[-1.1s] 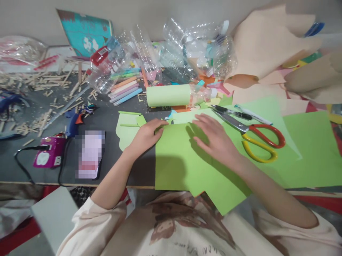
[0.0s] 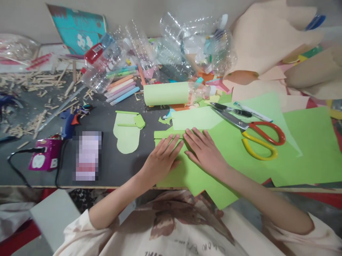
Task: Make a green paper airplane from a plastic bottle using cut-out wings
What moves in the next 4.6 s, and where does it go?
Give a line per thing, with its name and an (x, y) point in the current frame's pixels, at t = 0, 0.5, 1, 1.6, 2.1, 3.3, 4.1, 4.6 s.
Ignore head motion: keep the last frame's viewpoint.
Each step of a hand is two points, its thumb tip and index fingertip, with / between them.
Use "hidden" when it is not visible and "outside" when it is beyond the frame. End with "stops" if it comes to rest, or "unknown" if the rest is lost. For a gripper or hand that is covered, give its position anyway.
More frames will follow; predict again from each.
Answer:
left hand: (178, 160)/(183, 143) (183, 162)/(183, 140) (184, 162)/(181, 140) (183, 161)/(181, 139) (183, 162)/(181, 140) (182, 160)/(181, 140) (181, 160)/(180, 141) (162, 155)/(165, 140)
right hand: (186, 150)/(181, 135) (187, 150)/(180, 137) (187, 150)/(182, 140) (186, 150)/(183, 140) (186, 150)/(183, 140) (185, 146)/(182, 146) (211, 148)/(208, 147) (213, 148)/(211, 148)

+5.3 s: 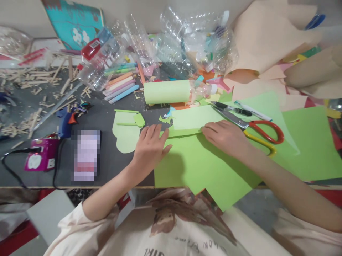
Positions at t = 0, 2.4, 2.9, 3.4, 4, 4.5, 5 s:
green paper sheet: (184, 158) (171, 75) (172, 75) (174, 77) (176, 82) (171, 104) (174, 106)
scissors with red and yellow handles: (246, 127) (219, 160) (214, 158) (212, 158) (211, 158) (214, 165) (207, 165)
left hand: (168, 143)/(167, 130) (164, 123)/(160, 117) (166, 125)/(161, 115) (167, 126)/(163, 116) (166, 126)/(162, 115) (160, 121)/(154, 122) (166, 127)/(161, 128)
right hand: (204, 131)/(204, 134) (217, 172)/(208, 167) (212, 167)/(208, 167) (210, 167)/(208, 169) (204, 167)/(201, 164) (209, 173)/(206, 170) (207, 174)/(197, 170)

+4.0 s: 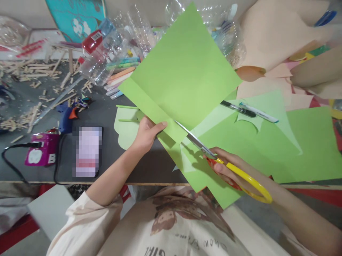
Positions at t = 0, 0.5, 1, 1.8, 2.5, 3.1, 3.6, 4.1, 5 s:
green paper sheet: (182, 77) (175, 100) (178, 102) (181, 106) (192, 115) (196, 115) (197, 115) (200, 127) (209, 135)
scissors with red and yellow handles: (214, 156) (216, 163) (210, 163) (210, 165) (208, 164) (207, 165) (206, 165) (206, 168) (204, 165)
left hand: (169, 122)/(165, 112) (164, 117)/(157, 118) (170, 124)/(164, 124) (171, 124)/(165, 121) (181, 133)/(172, 131) (181, 133)/(172, 132) (180, 133)/(171, 128) (169, 121)/(166, 112) (174, 127)/(171, 117)
right hand: (208, 164)/(204, 162) (213, 171)/(208, 168) (211, 172)/(200, 168) (205, 172)/(199, 166) (213, 176)/(200, 171) (211, 176)/(194, 166) (205, 176)/(195, 167) (204, 177)/(195, 168) (207, 172)/(193, 168)

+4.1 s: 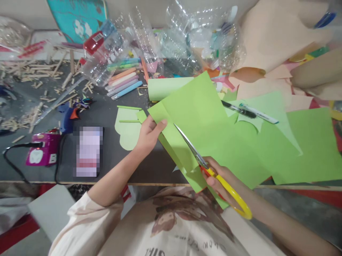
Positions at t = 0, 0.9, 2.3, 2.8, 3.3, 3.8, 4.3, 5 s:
green paper sheet: (200, 128) (210, 136) (208, 139) (216, 144) (217, 144) (218, 144) (221, 151) (221, 151)
scissors with red and yellow handles: (207, 169) (205, 165) (204, 169) (202, 166) (200, 163) (198, 160) (226, 153) (241, 136)
green paper strip: hidden hidden hidden hidden hidden (177, 145) (158, 123) (159, 124)
left hand: (169, 122)/(166, 113) (175, 127)/(172, 117) (173, 123)/(165, 135) (181, 129)/(169, 141) (181, 129)/(170, 141) (181, 127)/(170, 138) (148, 108)/(153, 110) (146, 105)/(157, 108)

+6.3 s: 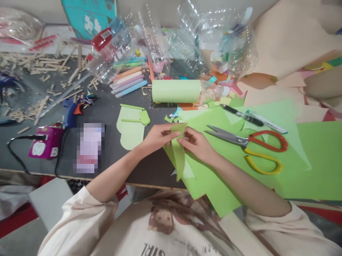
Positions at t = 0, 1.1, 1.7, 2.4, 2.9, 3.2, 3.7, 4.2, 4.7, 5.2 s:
left hand: (182, 133)/(185, 131) (180, 134)/(177, 129) (178, 129)/(174, 125) (176, 126)/(172, 123) (176, 125)/(172, 123) (176, 125)/(172, 123) (178, 127)/(174, 124) (180, 131)/(176, 126) (176, 128)/(173, 118) (179, 136)/(179, 128)
right hand: (174, 141)/(177, 138) (183, 132)/(181, 129) (175, 138)/(188, 143) (186, 125)/(185, 137) (178, 132)/(183, 139) (179, 132)/(184, 139) (177, 136)/(185, 140) (177, 142)/(184, 147) (177, 140)/(184, 144) (178, 139)/(183, 141)

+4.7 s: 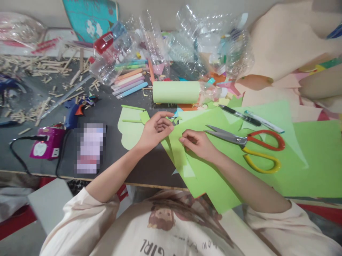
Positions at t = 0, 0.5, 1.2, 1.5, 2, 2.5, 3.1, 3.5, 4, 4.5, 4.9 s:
green paper strip: (178, 147) (180, 153) (180, 150) (177, 151) (179, 141) (183, 147) (191, 142) (178, 145) (175, 142) (176, 146) (175, 143)
left hand: (177, 128)/(173, 118) (179, 136)/(180, 128) (177, 128)/(175, 126) (180, 134)/(175, 139) (178, 124)/(169, 130) (180, 132)/(175, 138) (181, 139)/(182, 142) (179, 135)/(182, 135) (174, 130)/(180, 126) (176, 132)/(181, 127) (177, 134)/(181, 126)
right hand: (178, 140)/(184, 144) (178, 139)/(183, 141) (185, 133)/(188, 138) (184, 134)/(186, 137) (178, 143)/(178, 124) (183, 137)/(179, 133) (191, 129)/(194, 134) (180, 137)/(184, 147) (232, 153)/(228, 152) (264, 154)/(244, 138) (259, 149)/(242, 136)

